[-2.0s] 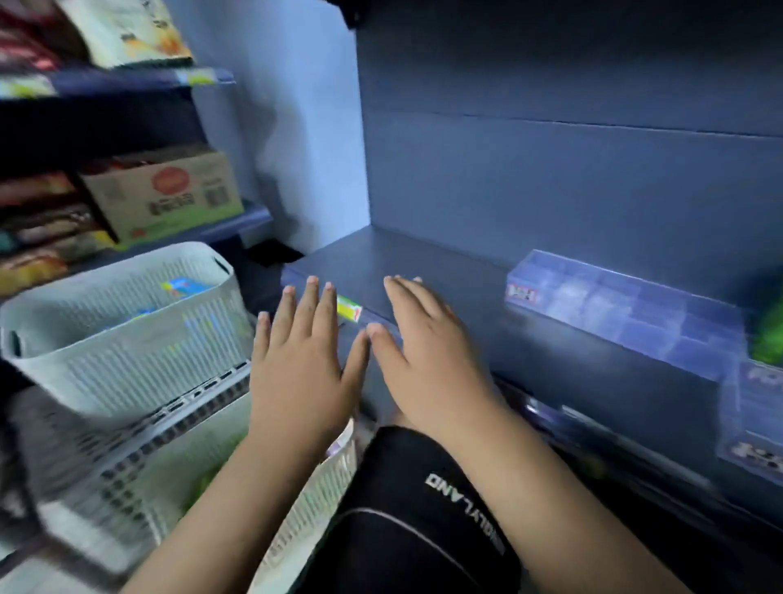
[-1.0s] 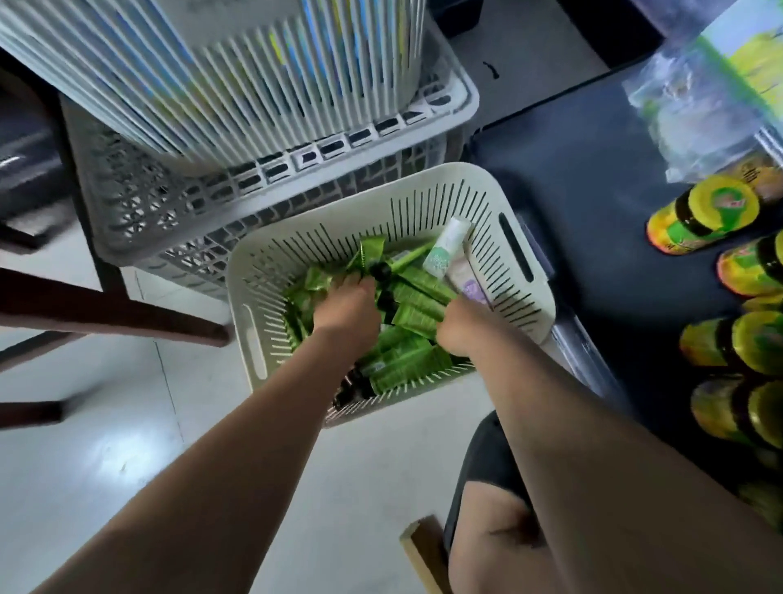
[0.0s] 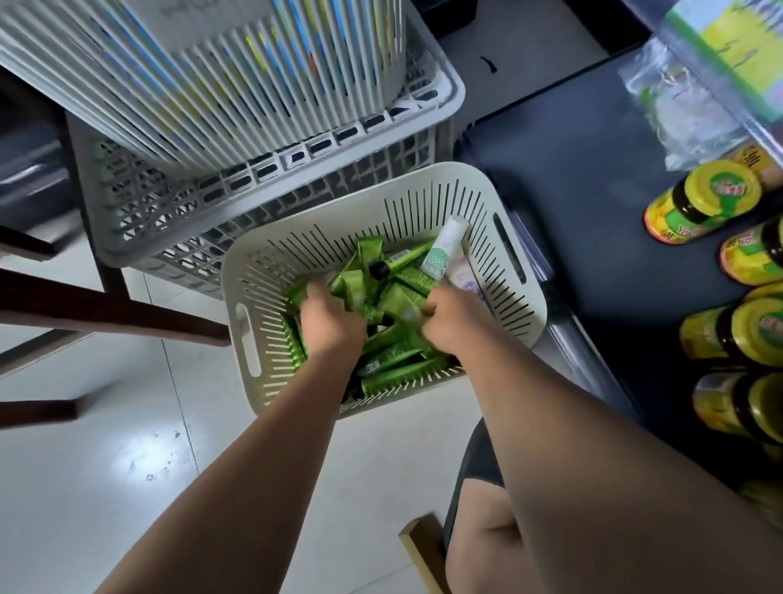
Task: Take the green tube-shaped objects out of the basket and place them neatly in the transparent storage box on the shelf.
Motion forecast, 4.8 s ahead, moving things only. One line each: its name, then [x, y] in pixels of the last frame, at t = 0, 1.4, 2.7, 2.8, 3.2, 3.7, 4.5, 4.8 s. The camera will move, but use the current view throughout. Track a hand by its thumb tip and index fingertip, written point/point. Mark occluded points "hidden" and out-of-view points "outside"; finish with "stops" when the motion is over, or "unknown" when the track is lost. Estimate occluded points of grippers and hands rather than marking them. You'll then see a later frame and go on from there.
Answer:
green tube with black cap: [355, 294] [381, 269] hidden hidden hidden hidden hidden hidden
green tube with black cap: [406, 310] [420, 276] hidden hidden hidden hidden hidden hidden
left hand: [348, 315]/[332, 285] [391, 274]/[390, 267] unknown
right hand: [430, 321]/[429, 311] [390, 275]/[417, 253] unknown

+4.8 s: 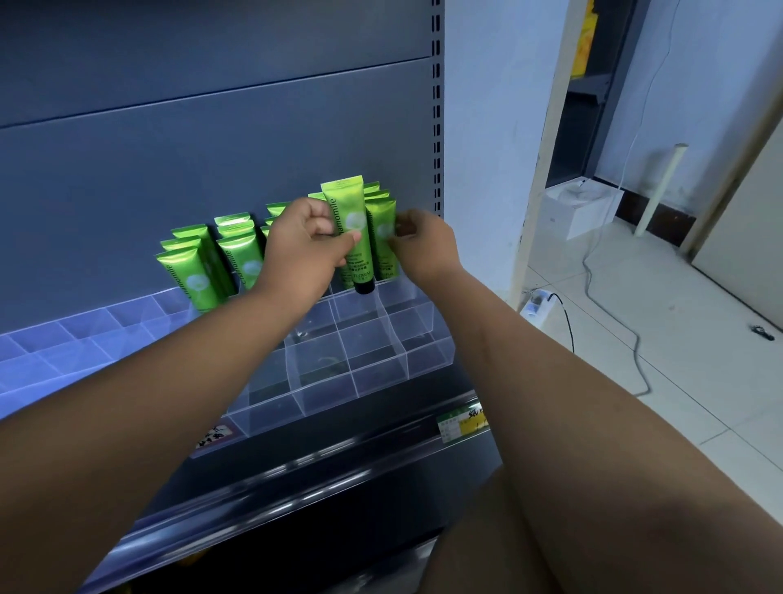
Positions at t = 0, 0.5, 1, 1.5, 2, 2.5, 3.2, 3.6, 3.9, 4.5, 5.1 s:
green tube with black cap: [352, 234] [354, 234] [378, 223] [387, 239] [389, 240] [387, 240] [378, 253] stops
green tube with black cap: [383, 238] [384, 238] [383, 223] [381, 208] stops
left hand: [355, 234]/[334, 223] [356, 235]/[336, 223] [383, 228]/[367, 214] [385, 250]/[373, 236] [379, 251]/[377, 240] [379, 249]/[369, 239] [219, 313]/[185, 294] outside unknown
right hand: [391, 235]/[393, 229] [397, 236]/[401, 221] [392, 225]/[390, 212] [404, 244]/[402, 238] [406, 245]/[403, 239] [408, 250]/[406, 238] [248, 292]/[277, 259] outside unknown

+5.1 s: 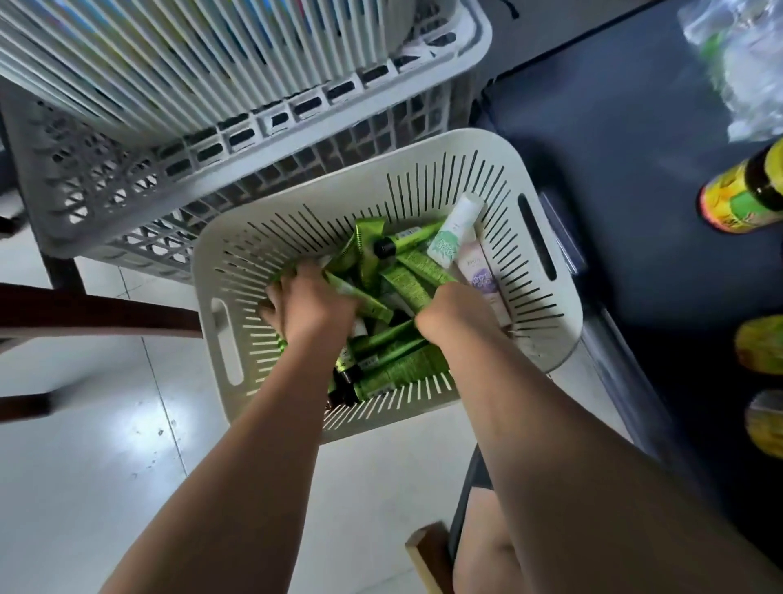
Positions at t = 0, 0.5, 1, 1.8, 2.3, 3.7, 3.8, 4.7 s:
green tube with black cap: [358, 298] [353, 252] [426, 159] hidden hidden hidden hidden hidden
green tube with black cap: [407, 288] [424, 266] [559, 104] hidden hidden hidden hidden hidden
left hand: [359, 296]/[317, 265] [371, 268]/[351, 252] [435, 131]/[407, 75] unknown
right hand: [435, 321]/[442, 320] [436, 273]/[430, 277] [571, 113]/[580, 77] unknown

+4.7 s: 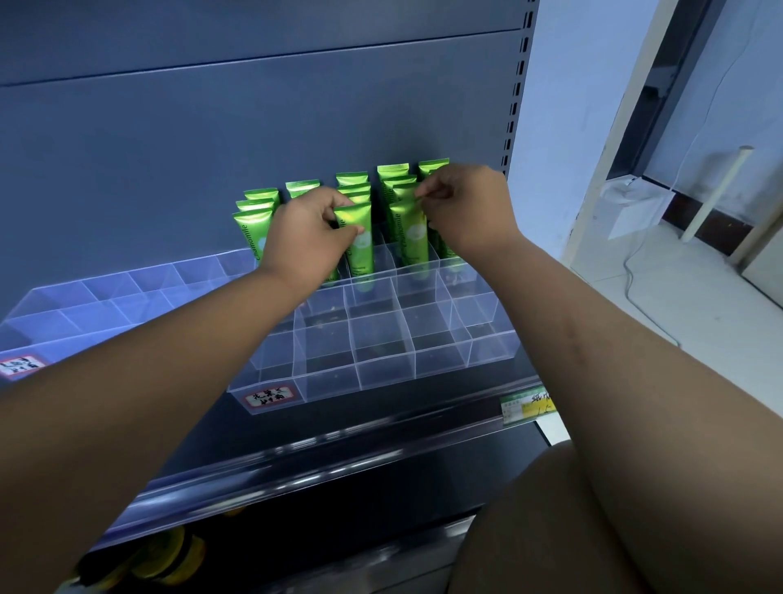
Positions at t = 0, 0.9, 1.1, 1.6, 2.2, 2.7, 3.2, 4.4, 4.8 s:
left hand: [357, 226]/[349, 206] [352, 224]/[350, 205] [355, 224]/[352, 203] [357, 224]/[355, 205] [358, 221]/[350, 199] [300, 234]/[263, 215] outside outside outside
right hand: [435, 198]/[418, 199] [441, 195]/[417, 189] [446, 200]/[419, 185] [448, 203]/[419, 191] [440, 205]/[418, 190] [376, 205]/[381, 189] outside outside outside

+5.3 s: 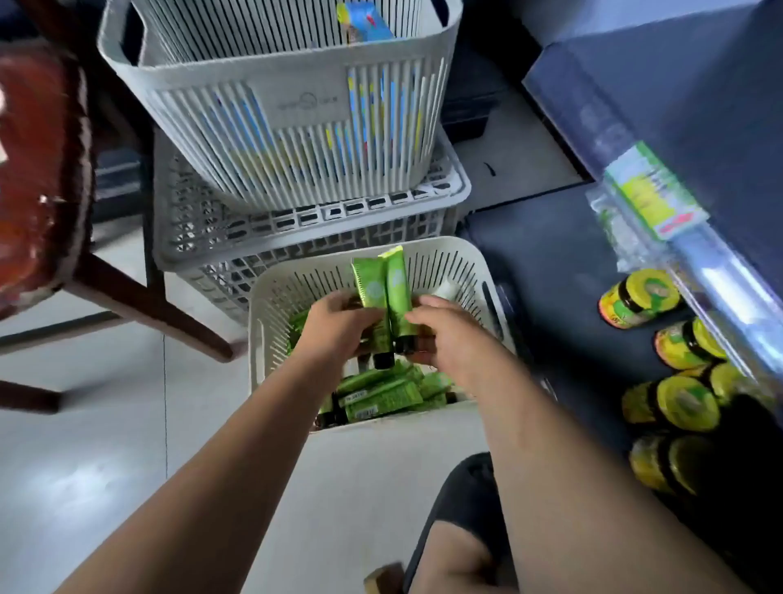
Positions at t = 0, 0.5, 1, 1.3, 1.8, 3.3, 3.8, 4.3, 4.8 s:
green tube with black cap: [373, 310] outside hidden hidden hidden hidden hidden hidden hidden
green tube with black cap: [399, 299] outside hidden hidden hidden hidden hidden hidden hidden
left hand: [382, 316]/[380, 308] outside unknown
right hand: [402, 320]/[405, 302] outside unknown

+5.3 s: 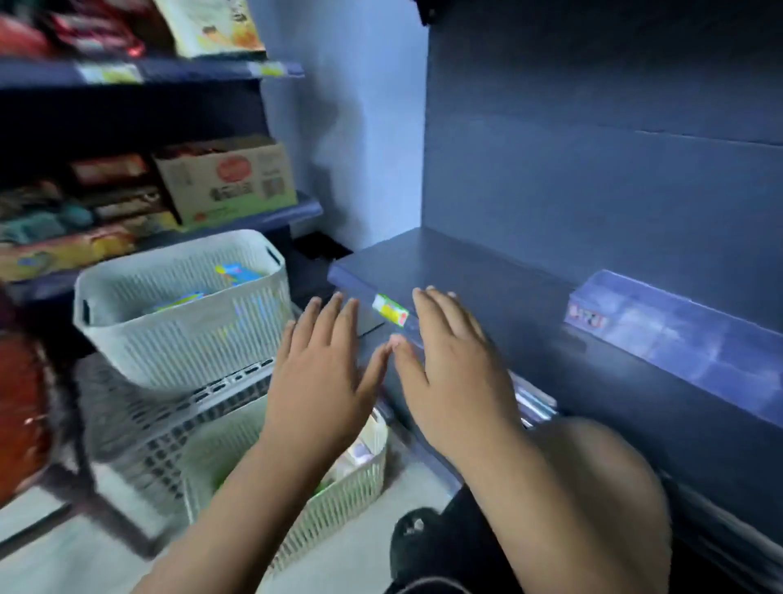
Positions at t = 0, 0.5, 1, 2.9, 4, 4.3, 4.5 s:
green tube with black cap: hidden hidden hidden [265, 500] [267, 479] [267, 454] [268, 419]
green tube with black cap: hidden hidden [286, 496] [293, 486] [282, 467] [283, 439] [286, 403]
left hand: [385, 345]/[350, 307] [247, 455]/[225, 451] [254, 489]/[244, 501] [271, 494]/[261, 492] [273, 474]/[267, 473] [270, 451]/[264, 450] [273, 415]/[268, 412]
right hand: [400, 335]/[419, 293] [308, 423]/[318, 423] [305, 464]/[308, 459] [318, 455]/[325, 459] [288, 466]/[291, 464] [284, 439]/[292, 433] [287, 409]/[288, 397]

